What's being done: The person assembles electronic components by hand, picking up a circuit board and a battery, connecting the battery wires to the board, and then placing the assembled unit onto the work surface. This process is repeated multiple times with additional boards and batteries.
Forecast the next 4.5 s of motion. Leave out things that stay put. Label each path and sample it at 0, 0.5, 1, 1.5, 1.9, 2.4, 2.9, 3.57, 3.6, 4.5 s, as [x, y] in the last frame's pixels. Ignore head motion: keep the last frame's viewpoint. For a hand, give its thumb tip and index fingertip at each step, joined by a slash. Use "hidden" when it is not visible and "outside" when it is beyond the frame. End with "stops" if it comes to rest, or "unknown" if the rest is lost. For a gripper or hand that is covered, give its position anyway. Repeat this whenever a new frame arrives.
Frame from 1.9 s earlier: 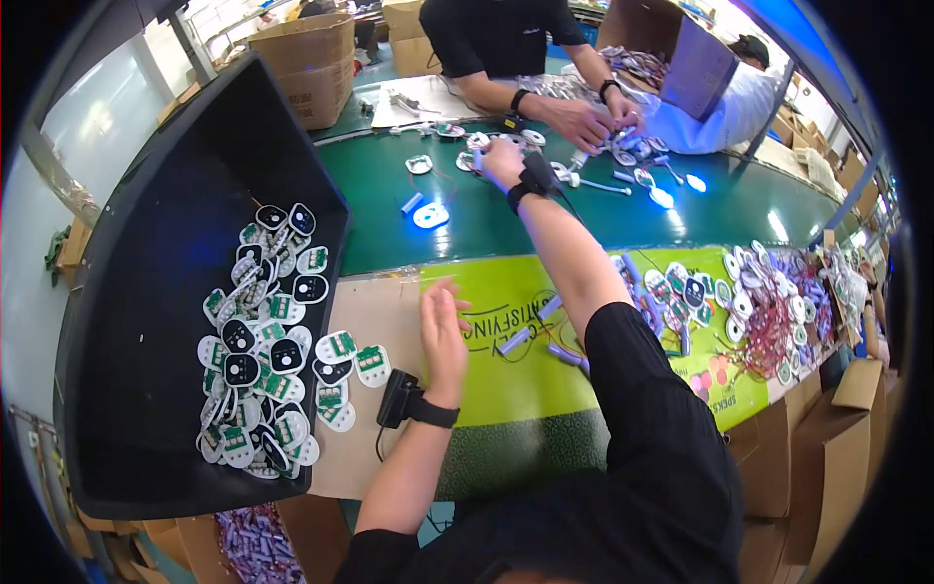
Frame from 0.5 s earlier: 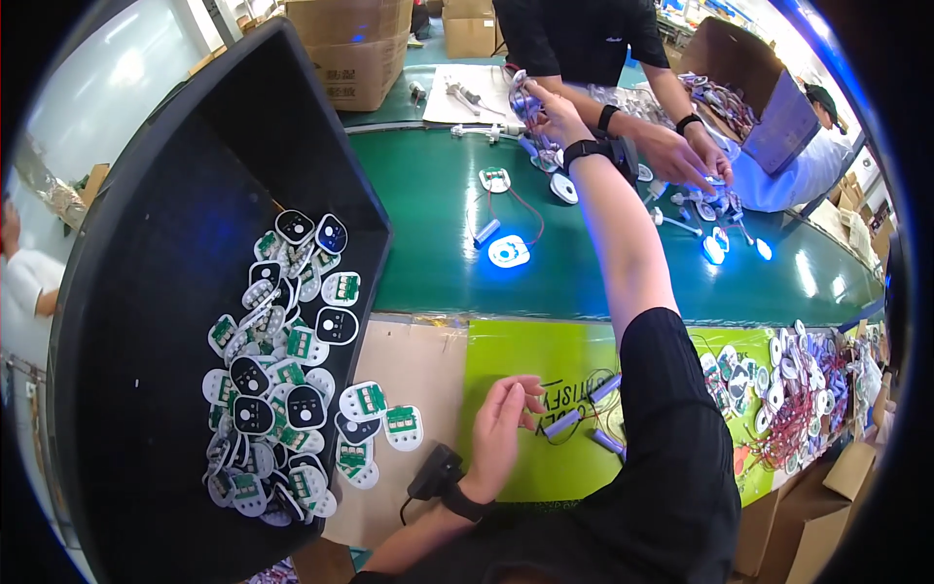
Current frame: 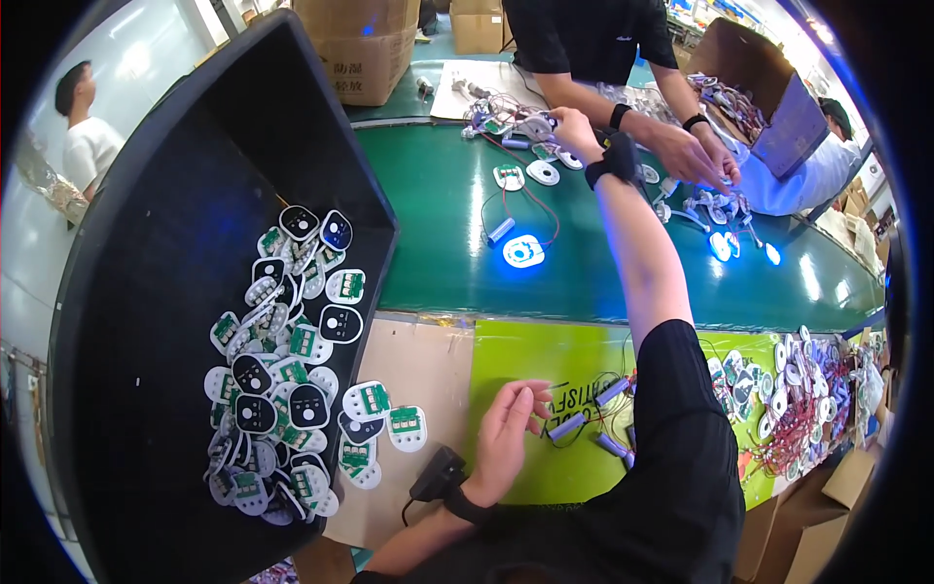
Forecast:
bunch of wired lamp assemblies: [511, 120] [539, 136] stops
white plate with green circuit board: [407, 428] [407, 428] [407, 428] [407, 428] [407, 428] [405, 413] [523, 401] [607, 411] [609, 412] [619, 434]
purple battery with wires: [566, 426] [566, 426] [566, 426] [566, 426] [561, 435] [594, 459] [605, 461] [591, 460] [591, 459] [617, 464]
left hand: [526, 395]/[543, 389] [537, 392]/[540, 382] [549, 401]/[544, 394] [401, 473]/[382, 456] [410, 441]/[379, 418] [422, 415]/[393, 394] [538, 395]/[517, 372] [593, 418]/[592, 391] [595, 418]/[595, 393] [606, 435]/[607, 405]
right hand: [552, 126]/[545, 114] [615, 281]/[615, 262] [613, 450]/[603, 432] [629, 428]/[624, 415] [568, 448]/[570, 433] [592, 460]/[592, 446] [579, 515]/[574, 513] [624, 429]/[619, 417] [623, 430]/[618, 418] [626, 454]/[622, 445]

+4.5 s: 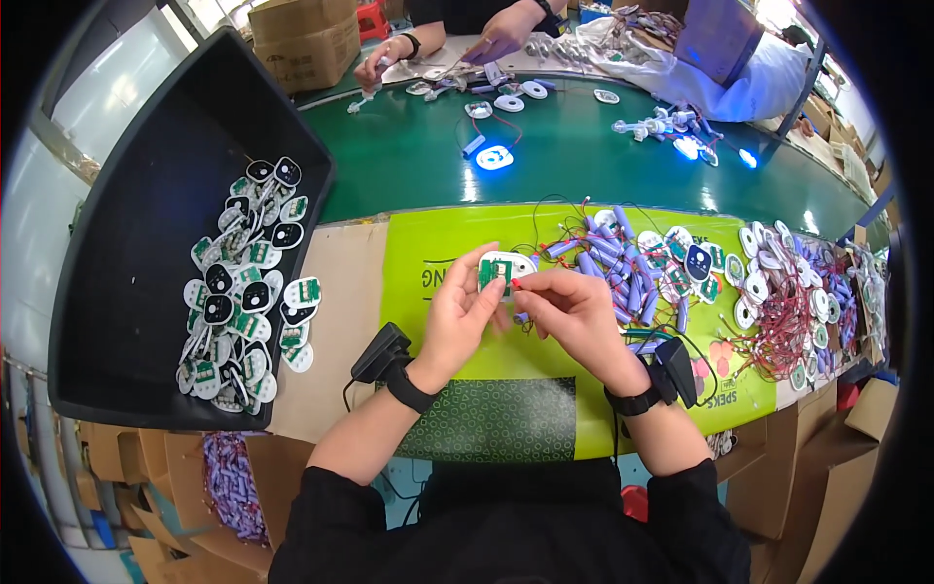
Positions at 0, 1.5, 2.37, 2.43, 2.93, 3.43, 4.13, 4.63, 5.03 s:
white plate with green circuit board: [505, 273] [509, 273] [511, 277] [510, 278] [512, 279] [588, 365] [509, 268] [507, 268] [491, 254]
purple battery with wires: [521, 317] [546, 337] [543, 346] [542, 347] [534, 349] hidden hidden hidden [546, 318]
left hand: [496, 280]/[498, 255] [504, 291]/[498, 250] [512, 298]/[501, 249] [511, 297]/[500, 249] [509, 299]/[494, 248] [530, 314]/[522, 280] [505, 284]/[506, 262] [502, 282]/[507, 271] [481, 262]/[486, 251]
right hand: [523, 299]/[519, 292] [532, 289]/[532, 284] [531, 296]/[532, 291] [530, 297]/[531, 291] [531, 296]/[532, 294] [494, 323]/[486, 322] [521, 290]/[527, 285] [525, 284]/[523, 282] [548, 259]/[550, 254]

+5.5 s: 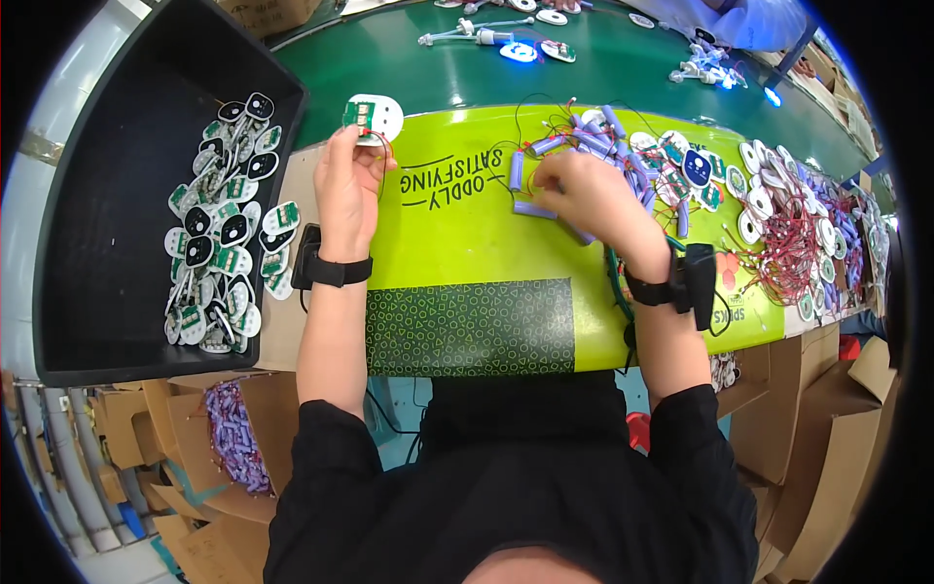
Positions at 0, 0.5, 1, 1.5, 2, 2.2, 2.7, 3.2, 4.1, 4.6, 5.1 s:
white plate with green circuit board: [372, 118] [403, 130] [419, 131] [413, 133] [426, 133] [433, 133] [462, 153] [461, 168] [465, 170] stops
purple battery with wires: [463, 213] [393, 214] [407, 210] [415, 212] [426, 211] [447, 212] [510, 222] [505, 224] [496, 217] [494, 220] [487, 214]
white round LED module with wires: hidden hidden hidden [812, 184] [682, 28] [661, 74] [600, 185] [594, 184] stops
left hand: [352, 131]/[367, 130] [377, 140]/[388, 138] [392, 138]/[403, 138] [386, 139]/[402, 142] [399, 142]/[414, 141] [413, 141]/[425, 131] [462, 168]/[458, 142] [474, 171]/[466, 161] [475, 171]/[466, 164] stops
right hand: [547, 201]/[549, 189] [618, 156]/[624, 146] [748, 201]/[751, 195] unknown

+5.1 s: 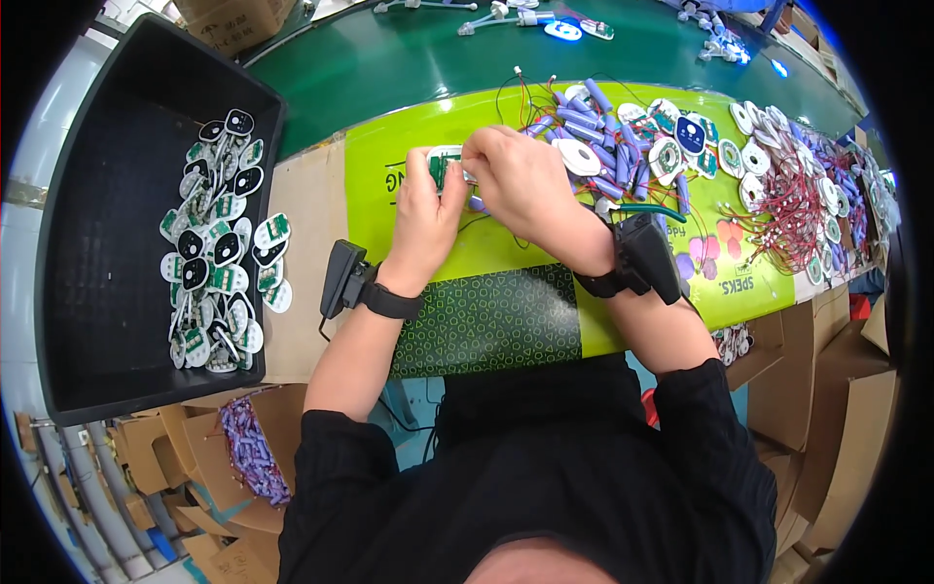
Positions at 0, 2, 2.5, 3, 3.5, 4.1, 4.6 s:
white plate with green circuit board: [447, 166] [334, 86] [349, 17] [371, 9] [371, 9] hidden hidden
purple battery with wires: [477, 203] hidden [357, 36] stops
white round LED module with wires: [578, 156] [427, 132] [379, 43] stops
purple battery with wires: [485, 217] [485, 217] [485, 217] [485, 217] [485, 217] [457, 238] [445, 248]
purple battery with wires: [495, 184] [495, 184] [495, 184] [495, 184] [495, 184] [495, 184] [477, 202]
left hand: [459, 167]/[446, 159] [366, 138]/[387, 115] [331, 145]/[332, 135] [361, 133]/[366, 122] [479, 200]/[463, 185] [459, 163]/[452, 161] [469, 172]/[459, 169]
right hand: [474, 158]/[479, 159] [307, 48]/[307, 61] [352, 37]/[354, 26] [482, 222]/[492, 206] [527, 164]/[533, 155] [561, 141]/[568, 111] [521, 169]/[522, 155]

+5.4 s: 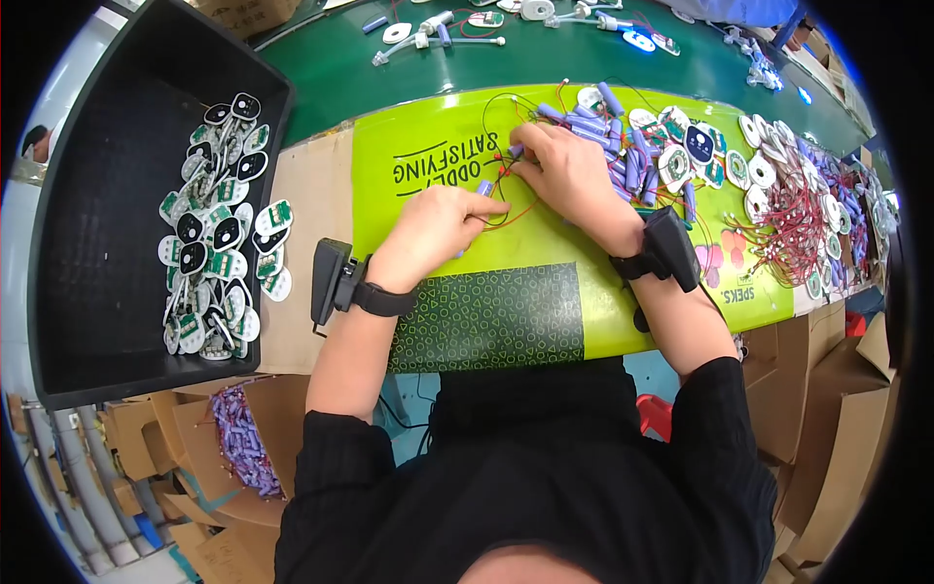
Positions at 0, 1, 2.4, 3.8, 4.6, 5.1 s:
white plate with green circuit board: [273, 218] [273, 218] [273, 218] [300, 198] [457, 174] [491, 202]
purple battery with wires: [460, 253] hidden [430, 212] [490, 240] [500, 224] [509, 236]
purple battery with wires: [483, 190] [479, 189] [522, 174] hidden hidden hidden
left hand: [483, 219]/[503, 209] [493, 196]/[476, 183] [409, 126]/[429, 136] [314, 207]/[286, 196] [456, 185]/[451, 139] [492, 218]/[483, 167]
right hand: [521, 164]/[524, 153] [508, 176]/[505, 167] [563, 149]/[560, 153] [495, 182]/[491, 184] [503, 173]/[492, 184] [505, 171]/[497, 189]

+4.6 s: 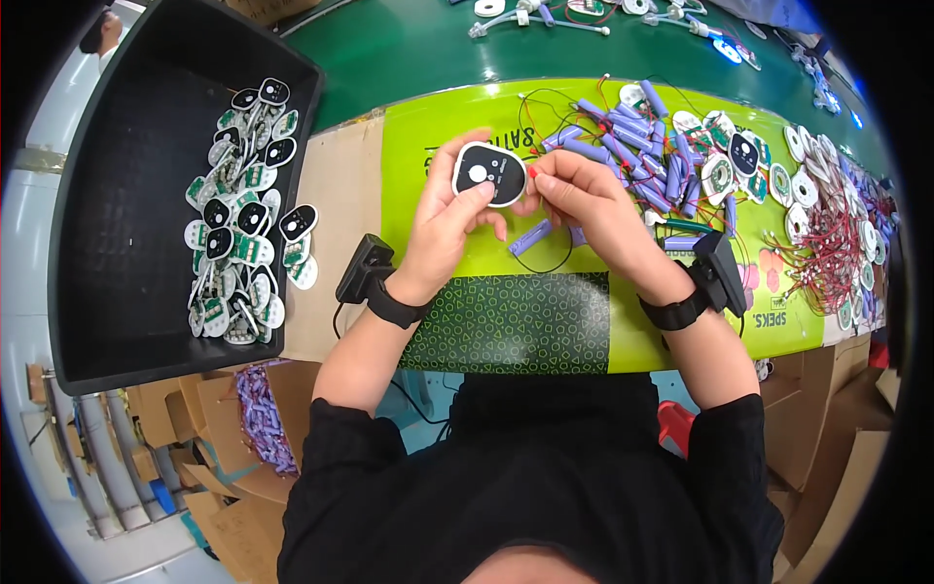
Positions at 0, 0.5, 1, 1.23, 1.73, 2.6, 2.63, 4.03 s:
white plate with green circuit board: [489, 174] [524, 207] [491, 186] [497, 191] [493, 205] [512, 181] [514, 183] [518, 175]
purple battery with wires: [530, 237] [538, 248] [544, 243] [546, 242] [542, 256] stops
left hand: [487, 186]/[484, 135] [524, 222]/[517, 167] [501, 180]/[509, 176] [515, 194]/[514, 186] [511, 189]/[512, 191] [513, 197]/[510, 169] [514, 197]/[512, 170] [513, 190]/[522, 168]
right hand: [537, 177]/[525, 187] [540, 174]/[530, 193] [533, 181]/[532, 196] [531, 193]/[535, 205] [534, 198]/[541, 195] [537, 203]/[545, 200] [537, 203]/[545, 200] [536, 190]/[542, 186]

